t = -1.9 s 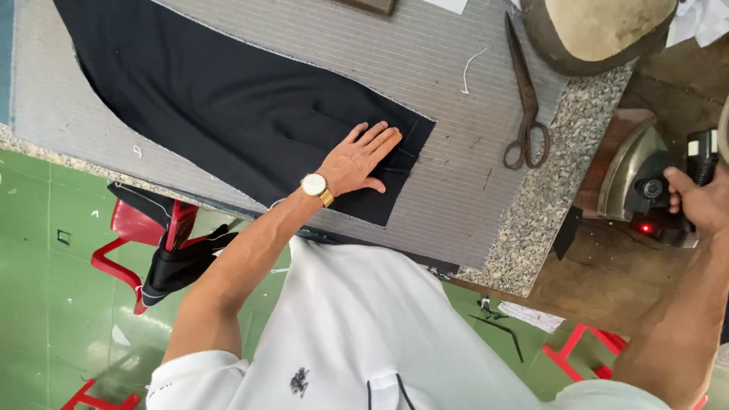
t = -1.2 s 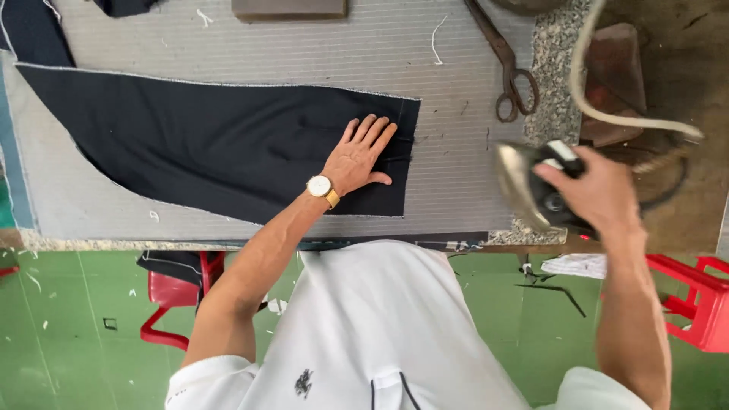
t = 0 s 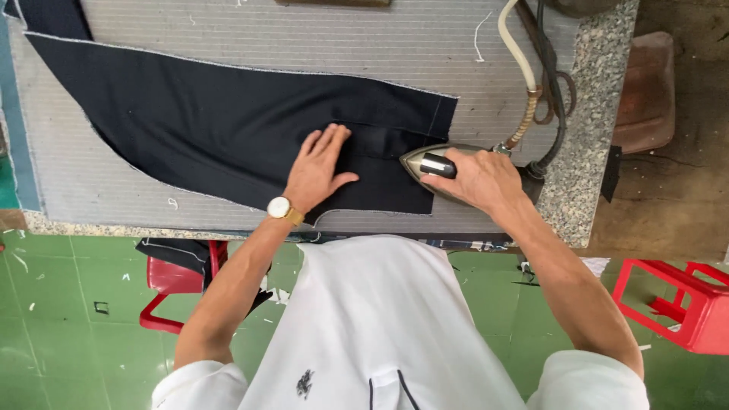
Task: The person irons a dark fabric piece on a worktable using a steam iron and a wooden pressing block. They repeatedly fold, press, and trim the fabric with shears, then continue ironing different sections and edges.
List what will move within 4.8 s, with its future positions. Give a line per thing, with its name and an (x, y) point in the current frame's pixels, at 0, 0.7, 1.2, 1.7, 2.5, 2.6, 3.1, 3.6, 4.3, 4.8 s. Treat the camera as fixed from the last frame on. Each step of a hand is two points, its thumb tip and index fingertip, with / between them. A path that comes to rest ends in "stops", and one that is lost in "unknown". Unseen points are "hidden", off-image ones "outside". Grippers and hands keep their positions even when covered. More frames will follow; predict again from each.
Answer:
steam iron with hose: (456, 173) (469, 177) (427, 168) (409, 166) (374, 156) (364, 154) (362, 162) (403, 158) (336, 159) (464, 180)
rectangular wooden pressing block: (333, 2) (333, 2) (333, 2) (333, 2) (333, 2) (333, 2) (333, 2) outside (202, 90) (337, 152)
left hand: (359, 179)/(344, 126) (351, 186)/(338, 127) (345, 187)/(338, 126) (333, 174)/(322, 124) (329, 187)/(317, 121) (312, 164)/(303, 112) outside (321, 12)/outside (207, 137)/(165, 76) (327, 176)/(338, 129)
right hand: (428, 181)/(453, 171) (441, 182)/(467, 173) (396, 183)/(416, 170) (374, 182)/(395, 170) (342, 176)/(361, 162) (327, 173)/(349, 160) (314, 179)/(339, 163) (365, 178)/(398, 162) (278, 180)/(303, 165) (425, 189)/(445, 181)

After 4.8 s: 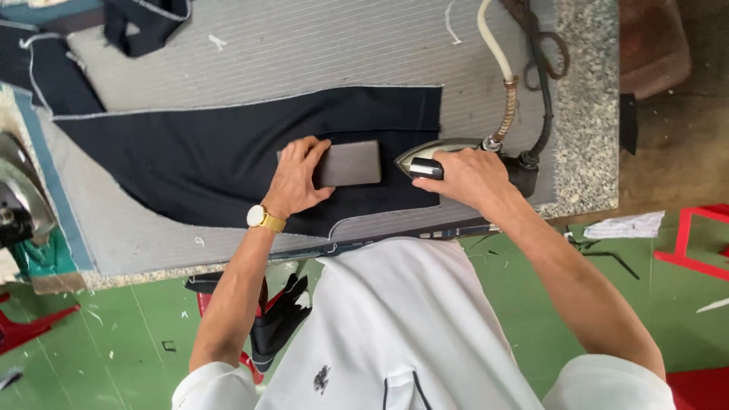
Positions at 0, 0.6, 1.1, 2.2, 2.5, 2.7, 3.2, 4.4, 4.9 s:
steam iron with hose: (458, 166) (523, 158) (521, 151) (430, 123) (408, 122) (406, 124) (369, 121) (457, 127) (517, 143)
rectangular wooden pressing block: (336, 164) (400, 159) (391, 207) (391, 207) (391, 207) (391, 207) (391, 207) (314, 145) (399, 134)
left hand: (329, 190)/(329, 143) (394, 183)/(401, 136) (400, 171)/(392, 131) (364, 163)/(351, 104) (364, 164)/(350, 105) (338, 158)/(322, 110) (334, 166)/(313, 107) (301, 177)/(295, 123) (377, 159)/(388, 111)
right hand: (420, 183)/(441, 171) (493, 150)/(519, 154) (490, 141)/(513, 139) (403, 146)/(426, 133) (377, 148)/(399, 132) (377, 147)/(398, 130) (343, 146)/(365, 127) (424, 145)/(453, 134) (487, 145)/(517, 153)

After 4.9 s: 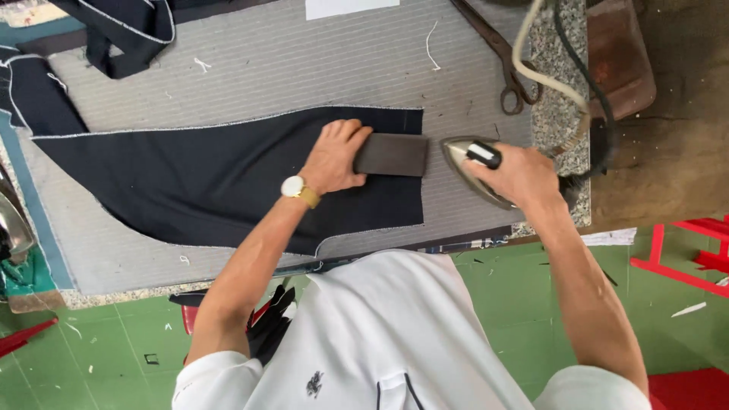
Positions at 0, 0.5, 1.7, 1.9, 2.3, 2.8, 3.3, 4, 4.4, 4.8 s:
steam iron with hose: (492, 169) (513, 138) (521, 122) (521, 122) (521, 122) (521, 122) (521, 122) (519, 118) (486, 151) (352, 211)
dark trouser fabric panel: (251, 180) (251, 180) (251, 170) (213, 114) (265, 151) (273, 160) stops
rectangular wooden pressing block: (382, 154) (385, 151) (100, 117) stops
left hand: (361, 178)/(370, 132) (363, 178)/(374, 130) (162, 160)/(154, 150) (89, 171)/(78, 173) (218, 235)/(216, 235) (346, 203)/(333, 173) (354, 213)/(346, 179) (301, 223)/(278, 198) (301, 223)/(279, 197) (270, 223)/(265, 203)
right hand: (465, 167)/(494, 175) (486, 118)/(519, 132) (383, 105)/(375, 99) (381, 84)/(364, 79) (409, 185)/(397, 180) (351, 221)/(343, 190) (381, 213)/(376, 180) (504, 104)/(526, 57) (462, 162)/(473, 130) (307, 239)/(315, 216)

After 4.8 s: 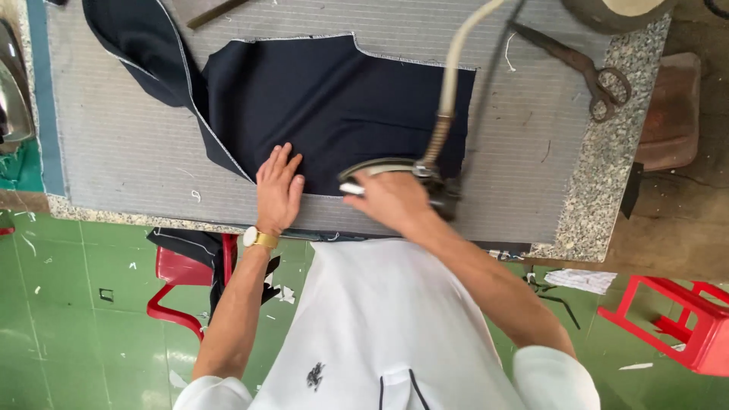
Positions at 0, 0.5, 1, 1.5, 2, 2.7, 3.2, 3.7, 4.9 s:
steam iron with hose: (396, 184) (442, 196) (490, 196) (418, 118) (497, 124) (446, 177) (444, 152) (437, 122) (491, 125)
rectangular wooden pressing block: (211, 9) (211, 9) (211, 9) (211, 9) (211, 9) (211, 9) (211, 9) (211, 9) (408, 132)
left hand: (301, 177)/(300, 156) (307, 179)/(299, 157) (338, 204)/(338, 187) (347, 213)/(349, 197) (343, 210)/(346, 197) (427, 110)/(449, 86) (431, 97)/(465, 78) outside (414, 166)/(425, 139)
right hand: (347, 201)/(357, 180) (405, 220)/(415, 204) (457, 206)/(472, 188) (368, 129)/(386, 113) (467, 95)/(501, 106) (416, 170)/(435, 157) (396, 161)/(419, 144) (386, 140)/(405, 117) (464, 105)/(482, 94)

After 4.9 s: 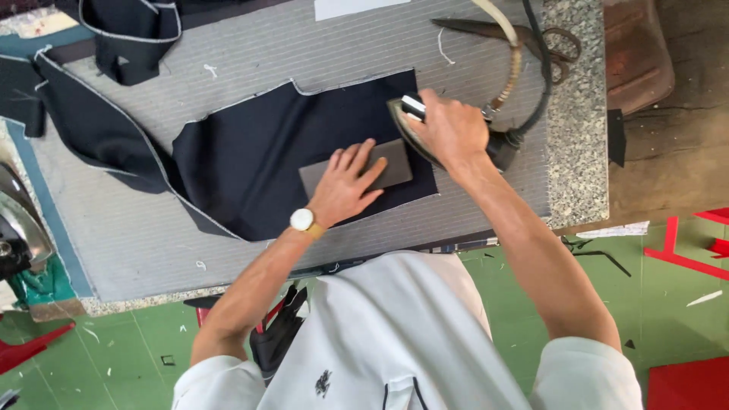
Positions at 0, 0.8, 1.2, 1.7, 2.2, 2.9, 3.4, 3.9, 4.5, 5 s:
steam iron with hose: (442, 131) (525, 149) (524, 152) (429, 172) (317, 167) (447, 134) (367, 195) (327, 158) (365, 135) (509, 141)
rectangular wooden pressing block: (355, 171) (372, 137) (217, 54) (214, 74) (214, 74) (214, 74) (213, 60) (257, 128) (302, 196) (331, 162)
left hand: (383, 189)/(384, 161) (390, 163)/(406, 129) (236, 78)/(242, 37) (288, 216)/(264, 196) (287, 210)/(256, 191) (283, 211)/(253, 189) (244, 100)/(208, 57) unknown
right hand: (409, 121)/(424, 104) (499, 136)/(520, 122) (501, 137)/(518, 140) (404, 190)/(418, 163) (282, 194)/(289, 173) (415, 119)/(441, 106) (328, 220)/(339, 196) (286, 184)/(294, 159) (326, 136)/(340, 120) (485, 120)/(514, 117)

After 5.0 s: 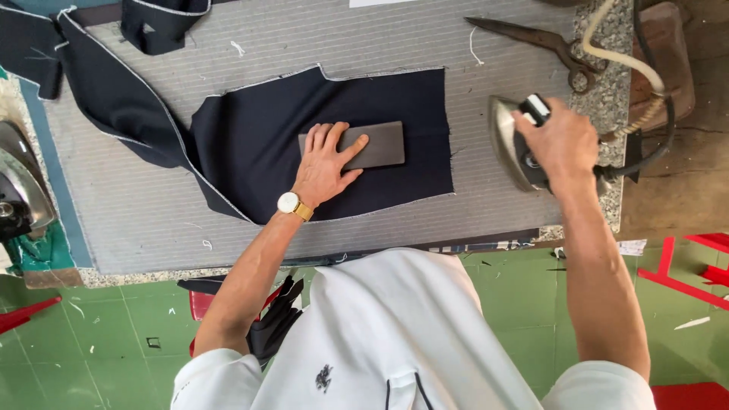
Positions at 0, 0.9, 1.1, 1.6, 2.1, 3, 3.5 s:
steam iron with hose: (533, 143) (554, 154) (537, 165) (411, 168) (440, 131) (697, 125) (691, 74)
rectangular wooden pressing block: (353, 147) (341, 142) (295, 152) (272, 168) (331, 187) (410, 147) (406, 152)
left hand: (361, 170)/(367, 138) (350, 169)/(347, 136) (309, 180)/(286, 150) (290, 195)/(259, 167) (343, 206)/(342, 183) (412, 170)/(422, 142) (407, 175)/(417, 144)
right hand: (511, 120)/(539, 120) (539, 126)/(553, 125) (511, 154)/(524, 141) (370, 191)/(373, 171) (400, 129)/(412, 113) (696, 82)/(723, 87) (703, 28)/outside

